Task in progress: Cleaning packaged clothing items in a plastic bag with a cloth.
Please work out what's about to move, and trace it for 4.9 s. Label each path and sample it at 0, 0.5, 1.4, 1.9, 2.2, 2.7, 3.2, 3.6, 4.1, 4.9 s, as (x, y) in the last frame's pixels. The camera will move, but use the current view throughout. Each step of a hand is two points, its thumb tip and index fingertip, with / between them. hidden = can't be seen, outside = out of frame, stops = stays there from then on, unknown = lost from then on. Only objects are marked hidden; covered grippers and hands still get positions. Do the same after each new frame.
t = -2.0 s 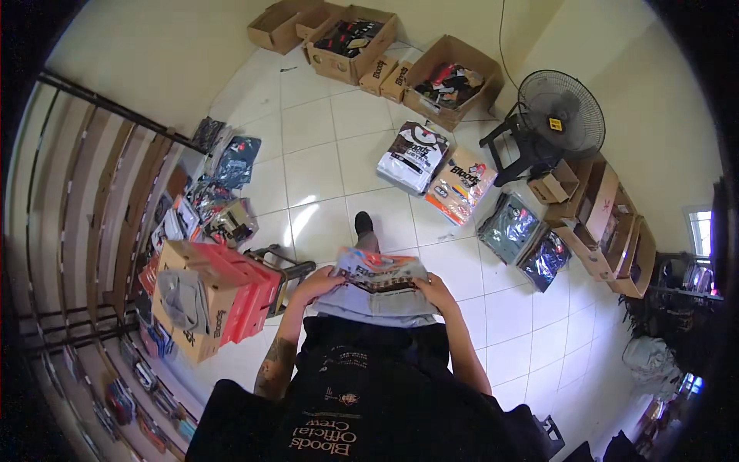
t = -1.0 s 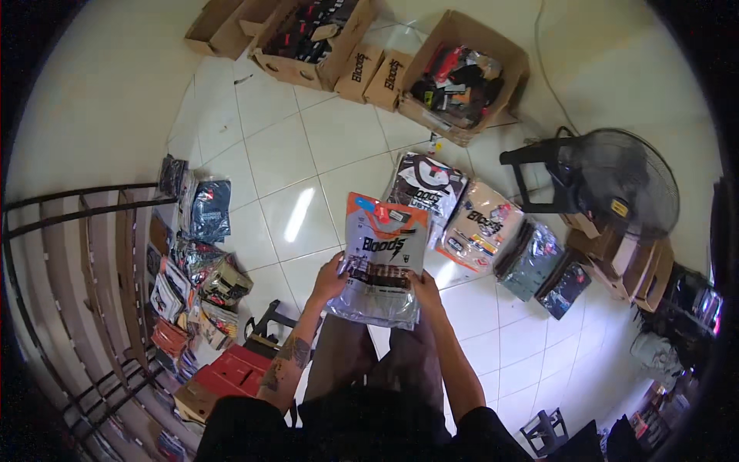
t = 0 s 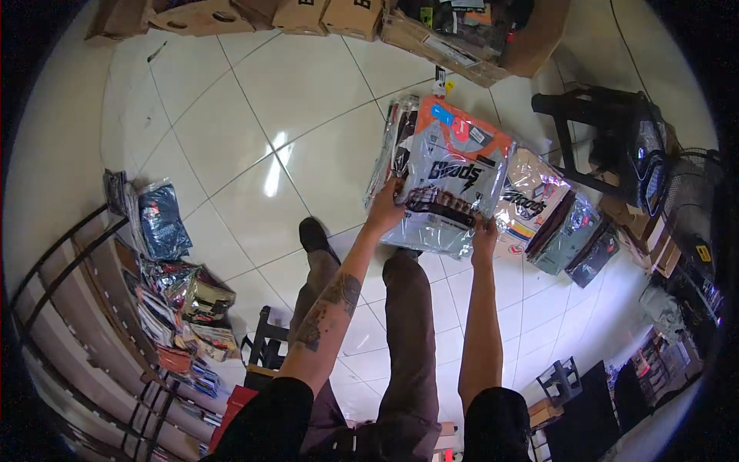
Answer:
gray and orange shirts in plastic bags: (448, 181) (443, 171) (440, 144) stops
olive green shirts in plastic bags: (209, 298) (209, 298) (209, 298) (209, 298) (209, 298) (200, 298) (164, 315) (108, 396) outside outside
left hand: (401, 203)/(402, 181) (387, 196)/(382, 171) (205, 408)/(199, 398) (184, 381)/(181, 376) (180, 341)/(180, 339) (198, 305)/(197, 304) (195, 334)/(197, 333) (132, 418)/(133, 401) outside outside
right hand: (476, 214)/(479, 209) (463, 204)/(483, 197) (182, 363)/(183, 350) (151, 355)/(151, 348) (166, 318)/(165, 312) (197, 290)/(186, 280) (162, 327)/(161, 320) (87, 412)/(85, 387) outside outside

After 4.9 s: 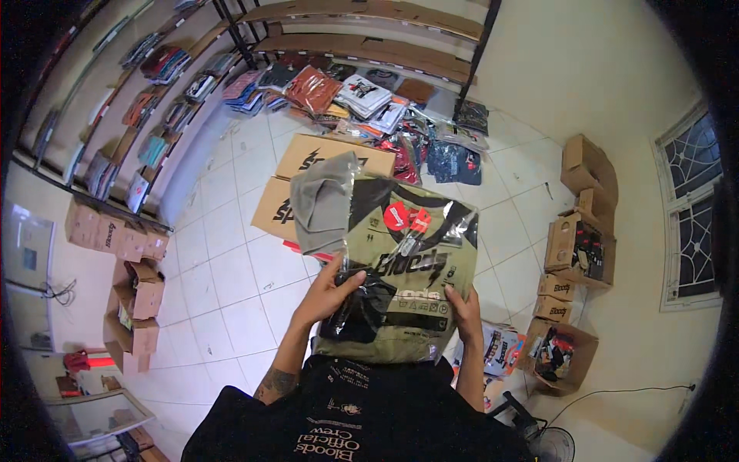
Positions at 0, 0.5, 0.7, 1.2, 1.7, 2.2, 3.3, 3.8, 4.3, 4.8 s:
olive green shirts in plastic bags: (400, 270) (230, 208) (229, 192) (329, 198) (339, 204) (336, 218) (343, 213) (341, 212) (342, 220) (339, 213)
gray cloth: (322, 201) (339, 207) (335, 217) (438, 224) (329, 203) (357, 172) (350, 237) (331, 242) (320, 201) (363, 168)
left hand: (364, 275)/(361, 247) (197, 213)/(198, 193) (197, 190)/(198, 174) (289, 171)/(296, 166) (290, 189)/(287, 169) (288, 197)/(290, 178) (270, 186)/(289, 177) (258, 183)/(288, 178) (252, 190)/(283, 188) (259, 182)/(289, 180)
right hand: (448, 287)/(447, 278) (358, 180)/(391, 188) (344, 195)/(373, 192) (445, 229)/(459, 236) (294, 216)/(325, 178) (352, 175)/(359, 151) (339, 248)/(338, 220) (312, 256)/(301, 228) (291, 203)/(286, 180) (348, 167)/(351, 145)

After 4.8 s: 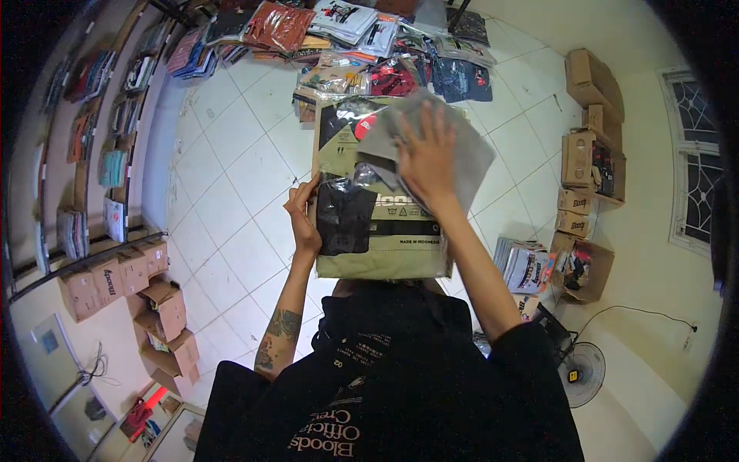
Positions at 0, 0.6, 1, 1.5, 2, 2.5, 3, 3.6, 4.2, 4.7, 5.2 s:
olive green shirts in plastic bags: (383, 191) (386, 188) (380, 190) (389, 190) (397, 200) (380, 190) (385, 189) (391, 188) (389, 186) (383, 188) (394, 186)
gray cloth: (430, 150) (433, 207) (371, 188) (430, 224) (483, 222) (431, 205) (446, 197) (392, 192) (384, 188) (433, 189) (386, 181)
left hand: (287, 203)/(317, 174) (291, 203)/(320, 174) (273, 210)/(295, 180) (378, 121)/(377, 97) (364, 170)/(376, 162) (371, 257)/(376, 241) (375, 257)/(380, 241) (370, 256)/(371, 246) (371, 256)/(373, 242) (373, 255)/(379, 239) (375, 256)/(380, 240)
right hand: (399, 143)/(398, 113) (428, 214)/(427, 183) (335, 199)/(321, 170) (423, 230)/(424, 202) (511, 222)/(493, 206) (394, 215)/(383, 188) (413, 215)/(399, 191) (351, 210)/(335, 187) (344, 203)/(331, 180) (411, 207)/(396, 183) (352, 198)/(335, 177)

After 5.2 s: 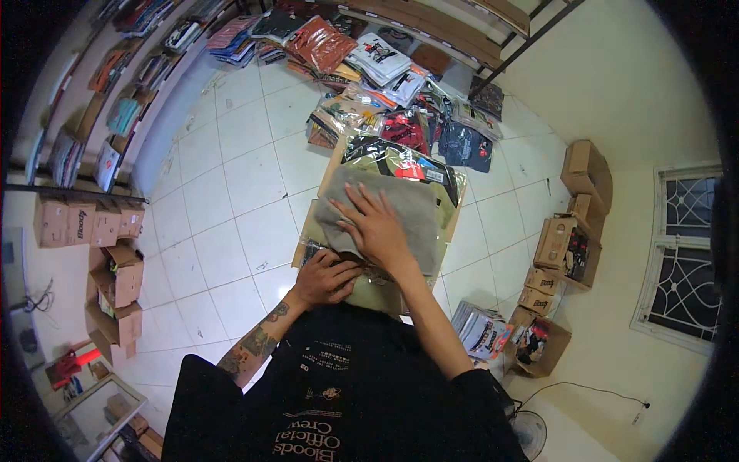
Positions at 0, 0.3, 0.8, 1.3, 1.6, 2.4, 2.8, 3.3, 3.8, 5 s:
gray cloth: (379, 217) (420, 220) (374, 165) (435, 186) (389, 177) (427, 189) (393, 182) (429, 213) (378, 217) (364, 249)
left hand: (349, 282)/(358, 269) (351, 282)/(361, 268) (353, 280)/(362, 267) (351, 281)/(360, 269) (350, 281)/(359, 268) (349, 281)/(358, 268) (348, 281)/(359, 268) (349, 282)/(359, 268) (349, 281)/(355, 270) (304, 283)/(305, 262)
right hand: (345, 224)/(336, 201) (400, 231)/(395, 208) (344, 167)/(340, 149) (426, 199)/(420, 179) (356, 185)/(346, 169) (408, 193)/(405, 175) (361, 187)/(356, 170) (417, 227)/(411, 205) (351, 240)/(338, 221) (321, 269)/(318, 239)

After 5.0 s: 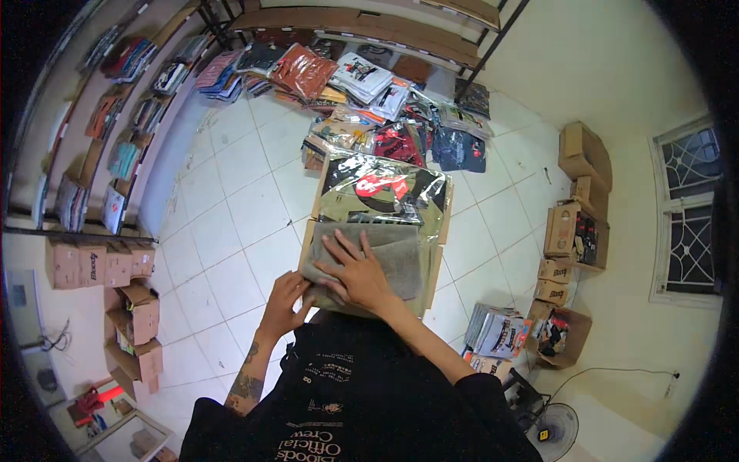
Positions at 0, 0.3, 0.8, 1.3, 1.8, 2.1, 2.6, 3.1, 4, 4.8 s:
gray cloth: (365, 261) (385, 264) (448, 281) (444, 245) (374, 229) (416, 238) (378, 239) (366, 276) (458, 308) (463, 304)
left hand: (313, 300)/(311, 281) (308, 308)/(316, 280) (315, 280)/(330, 267) (331, 195)/(323, 198) (328, 192)/(332, 194) (327, 189)/(332, 194) (326, 190)/(332, 196) (324, 188)/(331, 196) (320, 239)/(307, 224) (410, 269)/(411, 245)
right hand: (326, 284)/(320, 257) (352, 290)/(347, 255) (449, 286)/(449, 272) (427, 279)/(430, 245) (348, 259)/(330, 230) (394, 264)/(387, 232) (351, 280)/(329, 253) (348, 317)/(322, 297) (469, 302)/(465, 297) (477, 308)/(468, 297)

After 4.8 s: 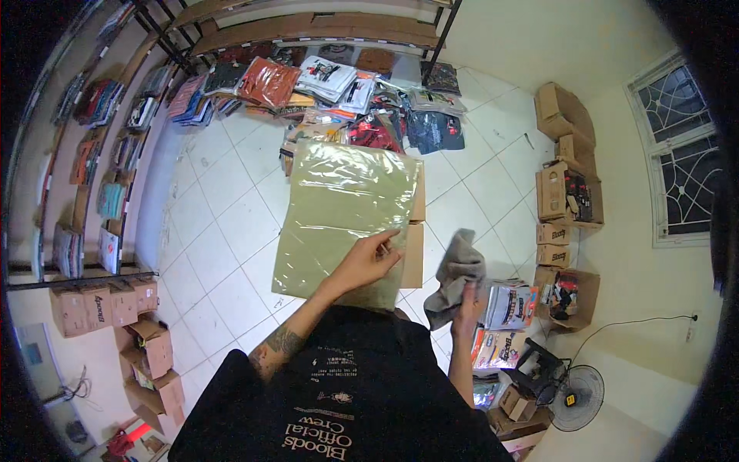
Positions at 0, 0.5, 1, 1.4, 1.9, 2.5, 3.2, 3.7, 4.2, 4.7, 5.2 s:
olive green shirts in plastic bags: (346, 223) (354, 225) (358, 221) (355, 228) (341, 224) (453, 226) (529, 273) (479, 265) (501, 258) stops
gray cloth: (455, 278) (401, 209) (354, 269) (382, 185) (400, 271) (397, 255) (393, 235) stops
left hand: (394, 251)/(392, 227) (247, 247)/(254, 242) (259, 240)/(278, 240) (282, 236)/(292, 238) (285, 239)/(287, 230) (475, 327)/(484, 287) (506, 243)/(493, 235) (487, 247)/(486, 237) (490, 247)/(496, 234) (476, 244)/(475, 237) (449, 196)/(443, 188)
right hand: (469, 280)/(461, 271) (372, 202)/(377, 175) (331, 300)/(305, 279) (342, 189)/(342, 162) (392, 281)/(392, 260) (511, 284)/(473, 243) (558, 286)/(555, 279) (484, 283)/(483, 285) (491, 283)/(494, 290) (488, 279)/(484, 281) (489, 212)/(487, 210)

